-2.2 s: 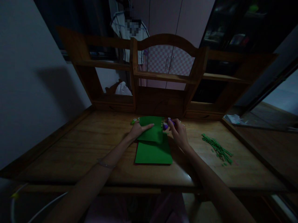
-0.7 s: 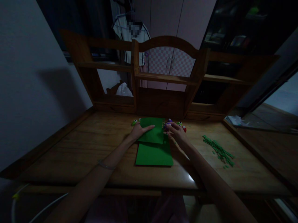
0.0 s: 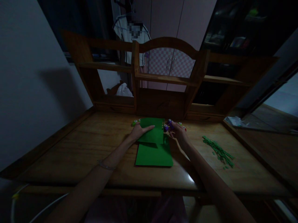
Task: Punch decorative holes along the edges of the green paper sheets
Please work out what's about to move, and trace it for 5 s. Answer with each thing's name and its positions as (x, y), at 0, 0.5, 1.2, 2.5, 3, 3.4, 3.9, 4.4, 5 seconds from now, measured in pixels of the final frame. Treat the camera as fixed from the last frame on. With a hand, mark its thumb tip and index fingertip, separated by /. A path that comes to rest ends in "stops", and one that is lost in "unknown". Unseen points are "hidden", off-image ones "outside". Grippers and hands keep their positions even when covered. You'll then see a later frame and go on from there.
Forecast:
green paper sheet with punched edge: (151, 131) (151, 131) (151, 131) hidden (142, 118) (142, 121) (151, 129) (154, 129) (156, 128)
right hand: (174, 123)/(170, 126) (173, 123)/(171, 127) (172, 123)/(170, 128) (173, 124)/(169, 128) (172, 124)/(170, 129) (173, 123)/(168, 127) (173, 125)/(167, 125) (167, 128)/(165, 130) (169, 127)/(166, 129)

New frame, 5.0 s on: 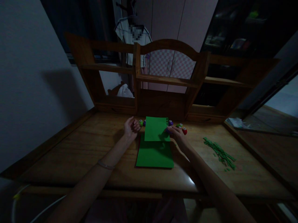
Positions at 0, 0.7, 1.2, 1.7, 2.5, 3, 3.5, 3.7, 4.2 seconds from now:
left hand: (134, 117)/(134, 124) (140, 118)/(135, 122) (142, 121)/(137, 122) (141, 123)/(137, 122) (139, 124)/(137, 122) (140, 125)/(138, 122) (139, 123)/(138, 122) (139, 124)/(138, 122) (137, 118)/(137, 122)

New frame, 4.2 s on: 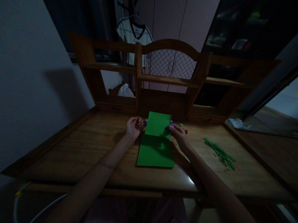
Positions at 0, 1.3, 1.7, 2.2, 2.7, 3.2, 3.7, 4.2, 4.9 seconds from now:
left hand: (138, 118)/(138, 122) (138, 116)/(137, 124) (141, 120)/(135, 129) (140, 120)/(134, 129) (140, 120)/(134, 129) (142, 119)/(139, 126) (145, 119)/(147, 122) (146, 119)/(151, 120) (158, 130)/(157, 128)

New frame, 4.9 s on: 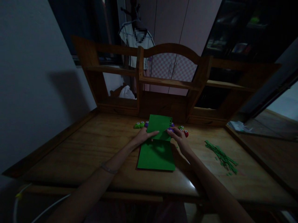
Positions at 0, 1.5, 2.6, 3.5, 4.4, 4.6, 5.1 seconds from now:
right hand: (170, 132)/(168, 132) (174, 127)/(171, 131) (174, 128)/(170, 131) (168, 134)/(167, 134) stops

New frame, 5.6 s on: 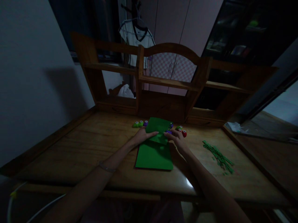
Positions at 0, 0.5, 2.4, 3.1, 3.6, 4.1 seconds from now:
green paper sheet with punched edge: (157, 130) (156, 130) (153, 125) stops
left hand: (157, 133)/(157, 129) (157, 133)/(157, 129) (154, 128)/(151, 125) stops
right hand: (167, 133)/(167, 135) (166, 134)/(165, 134) (172, 131)/(173, 128) (169, 134)/(169, 130) stops

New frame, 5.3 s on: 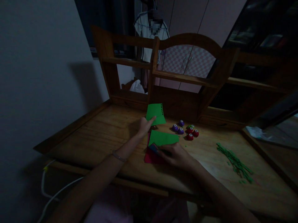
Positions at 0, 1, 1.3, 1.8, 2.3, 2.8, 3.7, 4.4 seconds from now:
green paper sheet with punched edge: (156, 114) (156, 115) (156, 115) (158, 115) (163, 120) (164, 121) (163, 123) (165, 125)
left hand: (156, 118)/(154, 121) (157, 118)/(155, 122) (157, 118)/(154, 122) (158, 118)/(156, 121) (164, 122)/(162, 121) (165, 123)/(162, 121) (164, 123)/(161, 123) (164, 125)/(163, 124)

